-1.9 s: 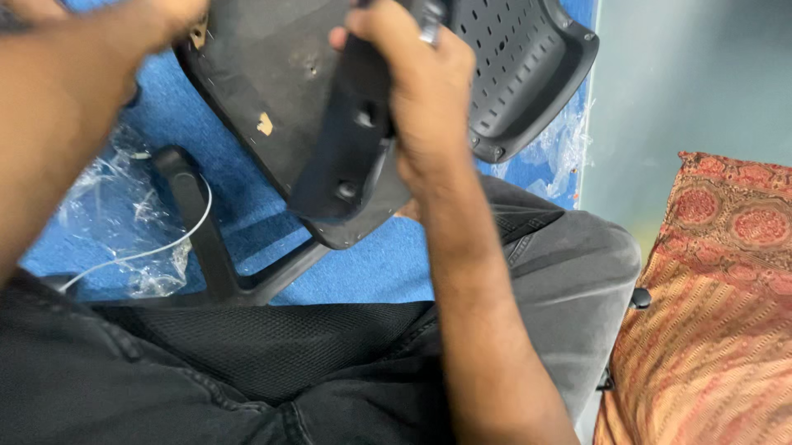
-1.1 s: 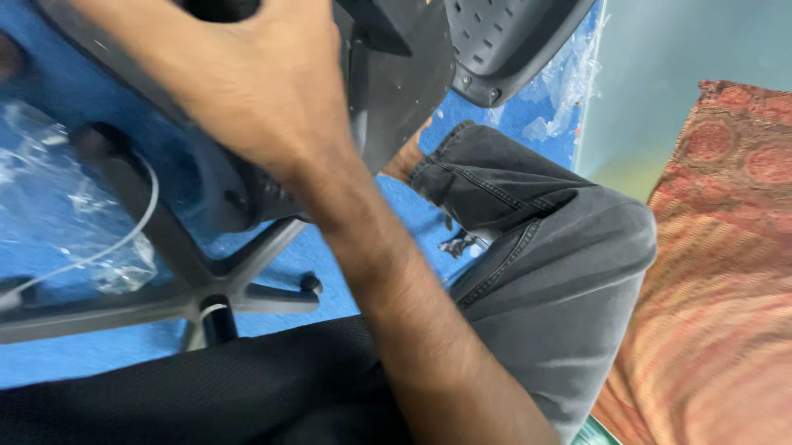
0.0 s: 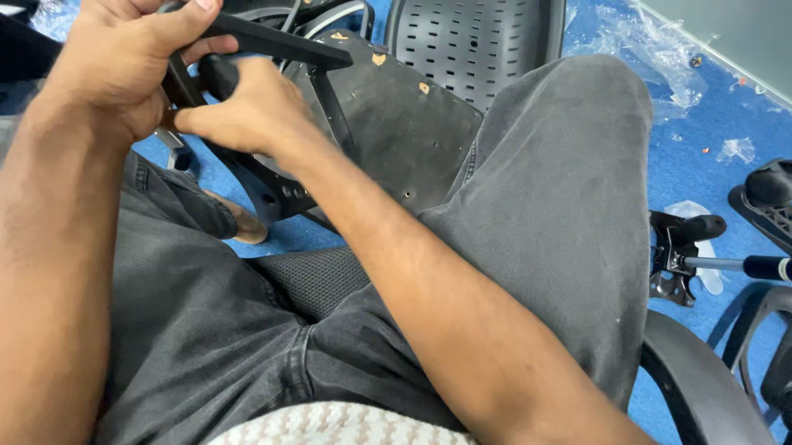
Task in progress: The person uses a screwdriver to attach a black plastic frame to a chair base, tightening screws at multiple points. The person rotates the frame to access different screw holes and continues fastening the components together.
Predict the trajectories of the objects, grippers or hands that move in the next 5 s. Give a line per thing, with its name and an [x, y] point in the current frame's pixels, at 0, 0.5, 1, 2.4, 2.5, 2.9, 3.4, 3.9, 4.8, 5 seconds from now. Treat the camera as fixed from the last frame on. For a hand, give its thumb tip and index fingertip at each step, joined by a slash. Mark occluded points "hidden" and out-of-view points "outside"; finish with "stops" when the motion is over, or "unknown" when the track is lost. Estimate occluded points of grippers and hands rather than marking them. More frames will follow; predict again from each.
black plastic armrest frame: [266, 148] [238, 144] [233, 143] [242, 156] [232, 161] [225, 168] [222, 162] [224, 150] [223, 147] [224, 134]
black-handled screwdriver: [225, 84] [272, 107] [277, 110] [228, 93] [218, 90] [210, 92] [221, 83] [248, 84] [254, 101] [257, 95]
left hand: outside outside/[213, 4] [215, 1]/[226, 5] [151, 25]/[199, 64] [156, 26]/[206, 65] [159, 34]/[217, 62] [162, 11]/[211, 49] [179, 72]/[190, 38] [190, 83]/[199, 49] [189, 71]/[193, 41]
right hand: [181, 118]/[205, 93] [232, 12]/[230, 12] [241, 11]/[232, 31] [190, 87]/[205, 100] [179, 84]/[194, 94] [173, 86]/[188, 92] [179, 73]/[192, 84] [199, 75]/[213, 78] [210, 84]/[218, 93] [208, 76]/[214, 90]

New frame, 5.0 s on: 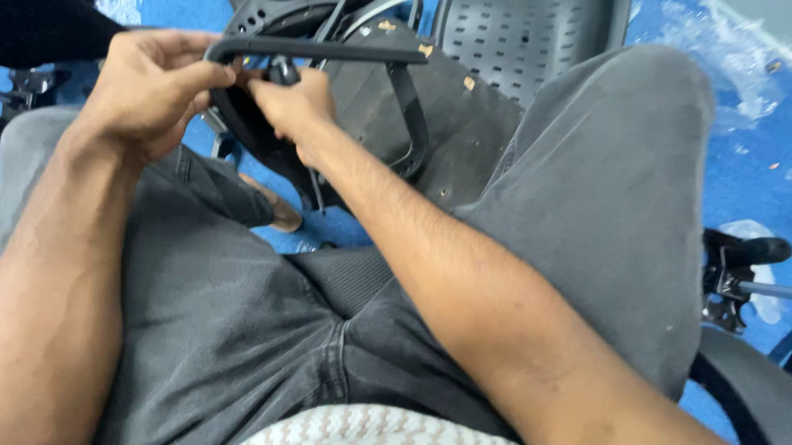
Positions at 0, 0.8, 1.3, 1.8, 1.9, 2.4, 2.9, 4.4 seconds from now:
black plastic armrest frame: [262, 136] [261, 160] [264, 153] [263, 154] [263, 154] [261, 151] [270, 159] [243, 144]
black-handled screwdriver: [292, 96] [311, 34] [293, 86] [275, 81] [275, 81] [267, 77] [271, 58] [277, 67]
left hand: [228, 76]/[231, 48] [208, 96]/[215, 79] [192, 62]/[217, 78] [193, 63]/[215, 75] [194, 63]/[216, 74] [193, 63]/[216, 74] [201, 64]/[220, 81] [198, 32]/[205, 35]
right hand: [246, 81]/[252, 95] [267, 56]/[297, 1] [285, 93]/[290, 60] [264, 86]/[272, 62] [265, 87]/[272, 64] [262, 93]/[271, 49] [271, 51]/[290, 15] [286, 89]/[300, 57]

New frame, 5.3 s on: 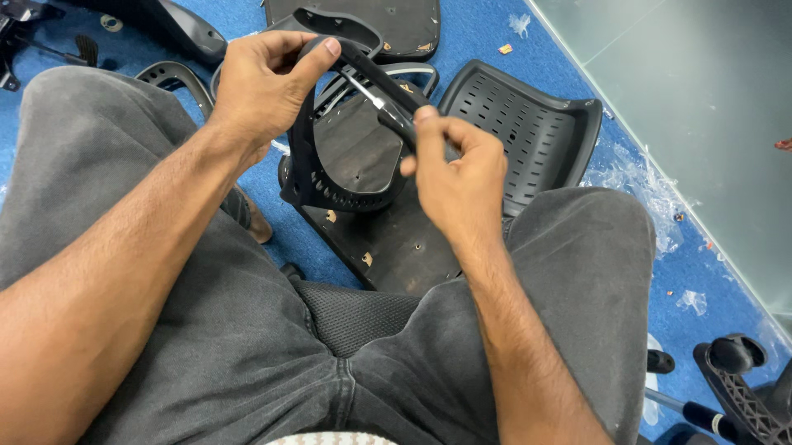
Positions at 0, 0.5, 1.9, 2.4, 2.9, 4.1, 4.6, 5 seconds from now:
black plastic armrest frame: [307, 155] [309, 153] [300, 146] [295, 151] [310, 161] [273, 155] [306, 166] [297, 168]
black-handled screwdriver: [394, 117] [384, 120] [381, 102] [383, 109] [388, 113] [392, 101] [404, 116] [412, 122]
left hand: [334, 47]/[331, 46] [336, 36]/[341, 50] [287, 12]/[293, 40] outside/[275, 47] [315, 18]/[318, 66] [273, 34]/[277, 51] [282, 44]/[285, 63] [286, 46]/[288, 66]
right hand: [420, 121]/[415, 139] [397, 132]/[398, 134] [387, 106]/[377, 123] [375, 116]/[378, 103] [383, 119]/[379, 113] [389, 107]/[387, 93] [384, 110]/[382, 137] [388, 108]/[395, 147]

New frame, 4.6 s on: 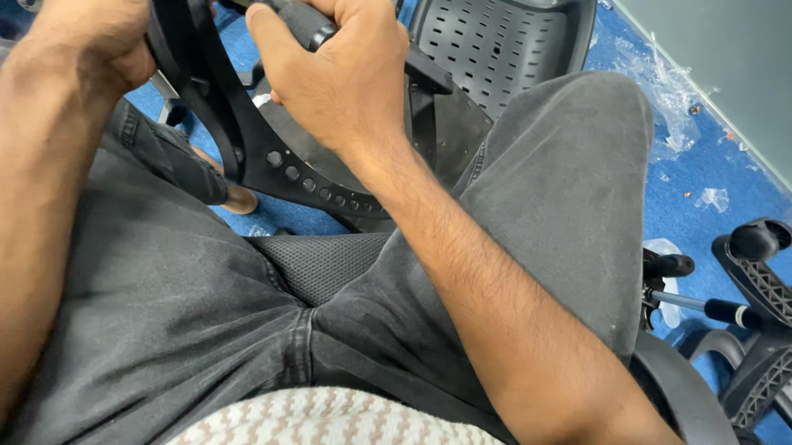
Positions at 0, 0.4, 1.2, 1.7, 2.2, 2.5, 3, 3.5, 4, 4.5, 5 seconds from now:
black plastic armrest frame: [241, 124] [227, 126] [202, 101] [181, 80] [172, 83] [176, 86] [167, 77] [173, 84] [179, 95] [179, 93] [199, 112]
black-handled screwdriver: [291, 15] [301, 19] [302, 14] [277, 63] [291, 61] [292, 34] [263, 34] [254, 37] [257, 10] outside [293, 98]
right hand: [260, 10]/[273, 49] [263, 6]/[290, 57] [306, 37]/outside [289, 73]/[301, 69] [299, 68]/[302, 63] [296, 69]/[303, 39] [279, 58]/[284, 41] [255, 44]/[258, 31] [277, 4]/outside [301, 43]/outside [302, 132]/[316, 99]

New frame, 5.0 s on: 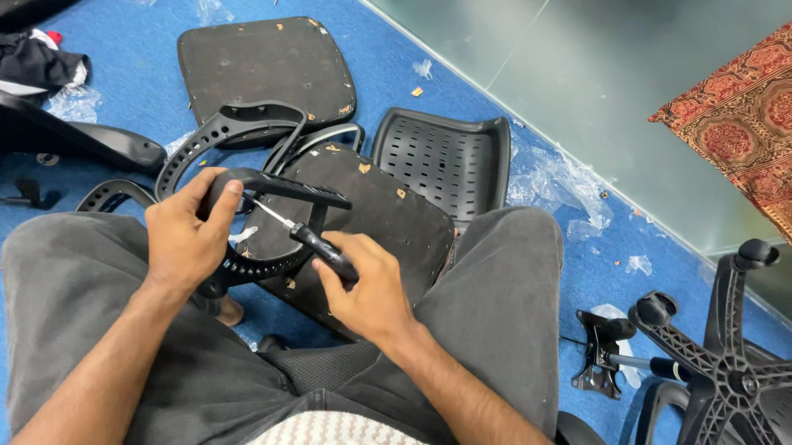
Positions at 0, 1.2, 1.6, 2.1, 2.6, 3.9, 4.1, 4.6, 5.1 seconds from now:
black plastic armrest frame: [235, 253] [242, 225] [236, 229] [223, 239] [233, 244] [248, 243] [252, 248] [278, 263] [272, 267]
black-handled screwdriver: [309, 240] [304, 208] [296, 214] [314, 194] [312, 192] [305, 193] [300, 178] [339, 241] [333, 248]
left hand: [235, 184]/[228, 176] [247, 151]/[245, 159] [233, 146]/[232, 157] [109, 123]/[168, 151] [154, 129]/[200, 174] [202, 142]/[233, 178] [233, 145]/[244, 170] [290, 184]/[281, 185] [284, 194]/[272, 192]
right hand: [318, 263]/[327, 238] [321, 210]/[315, 218] [315, 202]/[295, 218] [315, 213]/[322, 186] [310, 208]/[314, 192] [307, 212]/[314, 207] [321, 210]/[317, 181] [347, 268]/[353, 239] [336, 263]/[339, 255]

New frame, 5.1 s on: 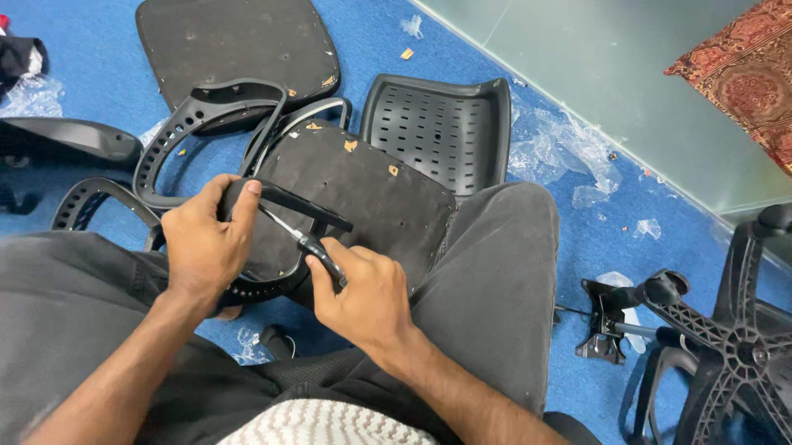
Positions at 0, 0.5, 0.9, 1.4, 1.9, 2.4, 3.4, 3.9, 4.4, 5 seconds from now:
black plastic armrest frame: [247, 266] [242, 264] [229, 265] [222, 264] [225, 267] [226, 273] [224, 277] [211, 281] stops
black-handled screwdriver: [309, 245] [309, 244] [287, 253] [290, 239] [293, 247] [288, 250] [296, 251] [283, 241] stops
left hand: [253, 186]/[242, 183] [236, 194]/[226, 190] [227, 192]/[222, 193] [221, 189]/[213, 186] [224, 188]/[212, 187] [228, 190]/[206, 192] [226, 197]/[219, 195] [210, 195]/[206, 195] stops
right hand: [313, 262]/[317, 252] [314, 257]/[317, 243] [302, 260]/[293, 258] [298, 257]/[296, 237] [297, 267]/[300, 253] [296, 264]/[300, 243] [299, 263]/[304, 248] [295, 262]/[299, 245] [303, 259]/[302, 253] [296, 258]/[307, 249]

